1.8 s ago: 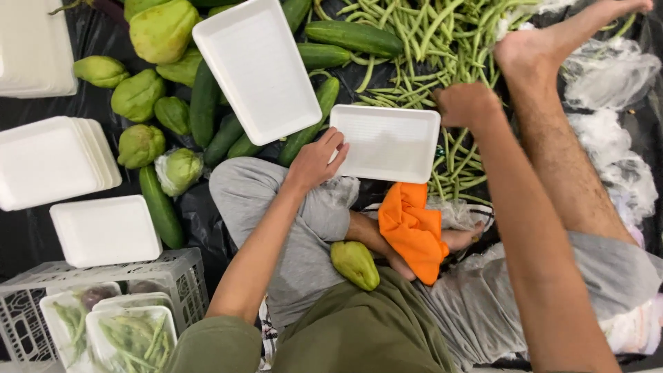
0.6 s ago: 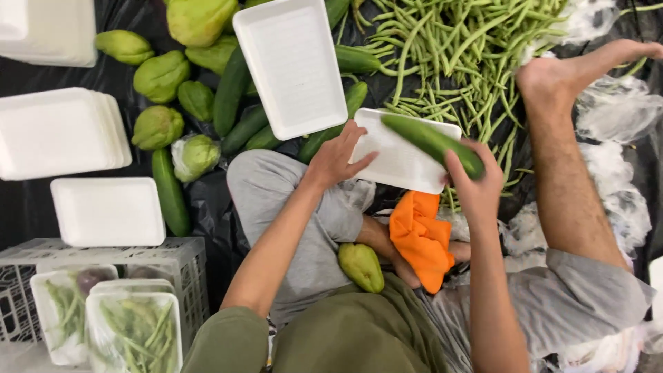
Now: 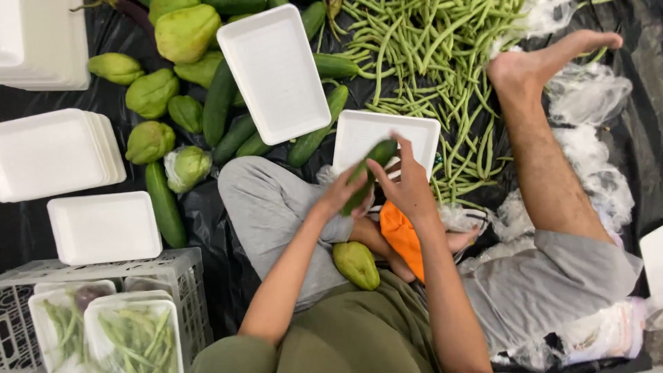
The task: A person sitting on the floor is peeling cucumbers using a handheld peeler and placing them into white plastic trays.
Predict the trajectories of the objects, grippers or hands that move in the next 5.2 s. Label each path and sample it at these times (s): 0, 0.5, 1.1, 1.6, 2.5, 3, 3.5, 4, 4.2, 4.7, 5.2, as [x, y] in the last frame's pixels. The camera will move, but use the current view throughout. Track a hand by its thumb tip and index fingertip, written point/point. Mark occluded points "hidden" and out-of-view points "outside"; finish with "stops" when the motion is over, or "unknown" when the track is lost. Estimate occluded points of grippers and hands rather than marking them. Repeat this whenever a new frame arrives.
dark green cucumber: [368, 176] [361, 161] [347, 156] [338, 174] [357, 175] [361, 183] [351, 184] [355, 184] [353, 185] [361, 179] [359, 182]
orange cloth: [402, 236] [405, 231] [397, 224] [398, 230] [361, 211] [366, 198] [364, 195] [364, 206] [362, 208] [367, 199] [363, 204]
left hand: [369, 174]/[375, 184] [346, 145]/[366, 164] [328, 137]/[357, 164] [324, 153]/[356, 178] [345, 169]/[356, 182] [350, 170]/[364, 186] [344, 175]/[351, 184] [341, 165]/[352, 177] [340, 170]/[350, 180] [354, 171]/[359, 168] [354, 172]/[359, 172]
right hand: [373, 164]/[396, 143] [394, 248]/[404, 232] [382, 237]/[395, 242] [398, 260]/[401, 235] [350, 221]/[348, 208] [363, 198]/[364, 193] [363, 182]/[368, 172] [339, 221]/[338, 207] [348, 204]/[347, 183] [346, 213]/[349, 200] [361, 200]/[362, 177]

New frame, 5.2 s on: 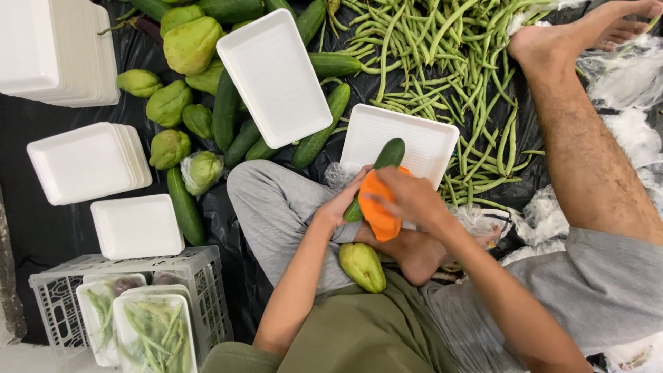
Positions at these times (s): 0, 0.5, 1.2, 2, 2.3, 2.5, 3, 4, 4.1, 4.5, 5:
dark green cucumber: [374, 180] [378, 176] [373, 168] [363, 167] [370, 186] [374, 174] [360, 171] [364, 175] [366, 174] [369, 176] [370, 179]
orange cloth: [380, 203] [384, 201] [392, 197] [374, 196] [388, 174] [387, 178] [371, 206] [363, 182] [367, 182] [374, 209] [389, 196]
left hand: [370, 170]/[377, 169] [370, 170]/[375, 166] [362, 170]/[377, 166] [348, 159]/[372, 166] [359, 172]/[377, 179] [360, 164]/[380, 174] [345, 162]/[368, 170] [349, 172]/[366, 180] [351, 172]/[368, 181] [352, 162]/[366, 182] [357, 168]/[375, 174]
right hand: [377, 199]/[378, 175] [368, 205]/[368, 183] [380, 175]/[355, 172] [372, 197]/[351, 199] [373, 160]/[361, 149] [380, 168]/[370, 161] [373, 215]/[359, 194] [348, 205]/[338, 187] [352, 194]/[342, 184] [359, 206]/[344, 199] [368, 188]/[375, 165]

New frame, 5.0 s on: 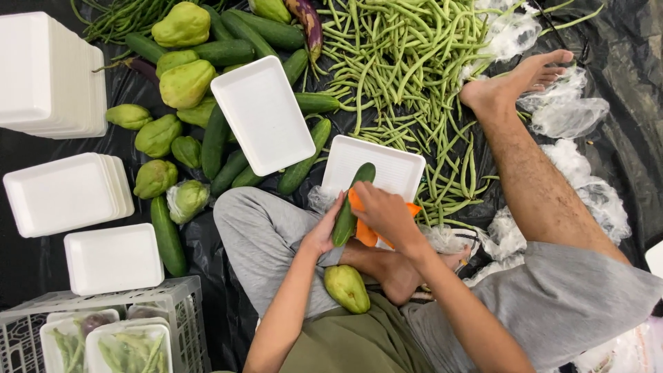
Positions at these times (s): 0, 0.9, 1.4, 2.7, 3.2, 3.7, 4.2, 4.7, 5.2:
orange cloth: [371, 218] [364, 229] [372, 212] [352, 216] [362, 205] [362, 206] [366, 211] [367, 215] [360, 196]
right hand: [351, 211]/[356, 190] [338, 245]/[331, 223] [369, 196]/[366, 181] [354, 216]/[335, 207] [363, 206]/[358, 187] [357, 217]/[358, 196] [362, 211]/[361, 186] [348, 227]/[349, 215] [362, 209]/[355, 189]

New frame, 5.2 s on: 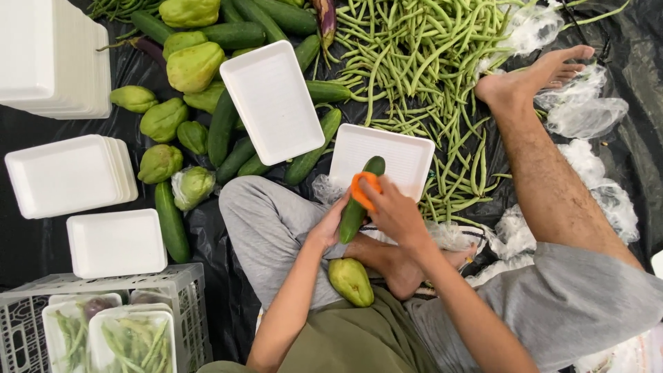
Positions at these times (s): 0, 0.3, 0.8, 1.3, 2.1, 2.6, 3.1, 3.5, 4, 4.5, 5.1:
orange cloth: [366, 191] [354, 220] [381, 193] [367, 220] [365, 226] [388, 207] [375, 208] [378, 215] [394, 204] [363, 229] [375, 214]
left hand: [350, 192]/[361, 196] [341, 183]/[356, 192] [358, 193]/[367, 202] [347, 184]/[359, 186] [349, 193]/[352, 189] [361, 201]/[370, 202] [348, 190]/[358, 190] [349, 194]/[359, 198] [349, 190]/[359, 189] [346, 183]/[358, 178] [351, 190]/[360, 191]
right hand: [367, 203]/[361, 183] [357, 228]/[338, 214] [379, 199]/[374, 170] [364, 220]/[360, 194] [353, 233]/[347, 202] [371, 202]/[383, 190] [363, 214]/[373, 196] [355, 228]/[362, 209] [377, 200]/[392, 179] [344, 240]/[357, 226] [360, 231]/[362, 207]

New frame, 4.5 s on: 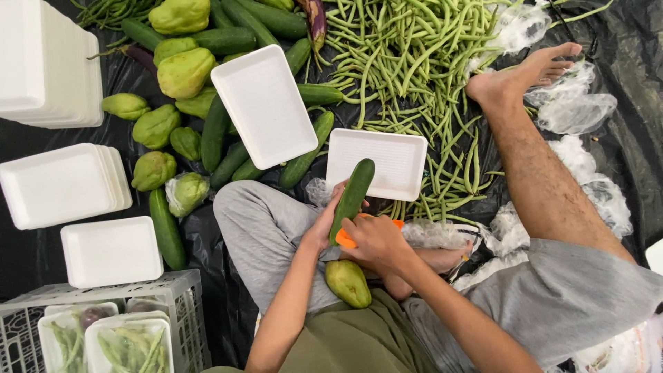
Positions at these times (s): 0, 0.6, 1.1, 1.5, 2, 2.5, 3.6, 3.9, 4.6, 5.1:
dark green cucumber: [351, 201] [353, 201] [353, 202] [356, 203] [358, 204] [364, 207] [362, 205] [357, 202] [359, 202] [360, 211]
orange cloth: [360, 230] [372, 214] [368, 215] [371, 209] [366, 214] [367, 221] [366, 214] [356, 233] [370, 221] [384, 208]
left hand: [343, 184]/[355, 179] [347, 191]/[356, 192] [343, 187]/[358, 198] [350, 189]/[363, 202] [348, 190]/[361, 195] [354, 198]/[363, 194] [350, 197]/[359, 202] [348, 191]/[363, 205] [349, 193]/[360, 197] [358, 200]/[363, 193]
right hand: [342, 242]/[354, 227] [358, 232]/[359, 208] [358, 225]/[364, 205] [359, 218]/[370, 199] [363, 223]/[361, 199] [351, 231]/[354, 212] [365, 226]/[357, 198] [347, 235]/[343, 226] [344, 243]/[347, 221] [370, 202]/[384, 186]

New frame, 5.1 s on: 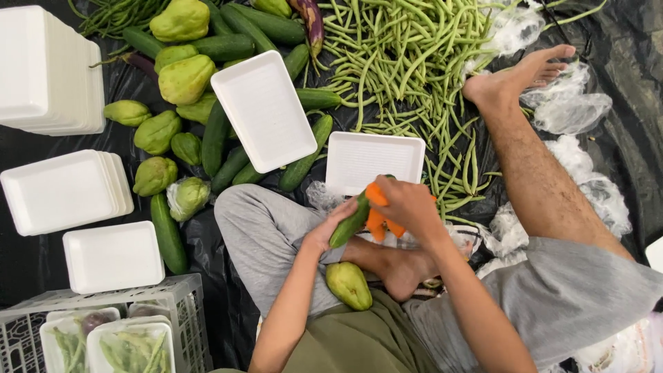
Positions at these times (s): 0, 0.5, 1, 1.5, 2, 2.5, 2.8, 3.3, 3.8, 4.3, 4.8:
orange cloth: [382, 209] [362, 225] [384, 204] [366, 229] [380, 204] [361, 233] [383, 205] [364, 225] [372, 208] [372, 220] [376, 219]
left hand: [356, 202]/[361, 195] [346, 197]/[360, 199] [354, 198]/[362, 193] [346, 196]/[357, 199] [344, 184]/[363, 201] [337, 184]/[364, 194] [346, 191]/[364, 215] [342, 190]/[351, 200] [352, 195]/[357, 202] [347, 197]/[355, 197] [346, 195]/[360, 201]
right hand: [368, 203]/[382, 187] [343, 246]/[342, 226] [374, 203]/[383, 182] [345, 248]/[341, 230] [373, 213]/[378, 192] [353, 241]/[351, 221] [371, 204]/[381, 185] [341, 240]/[337, 231] [362, 220]/[367, 198] [359, 218]/[360, 197] [354, 230]/[353, 213]

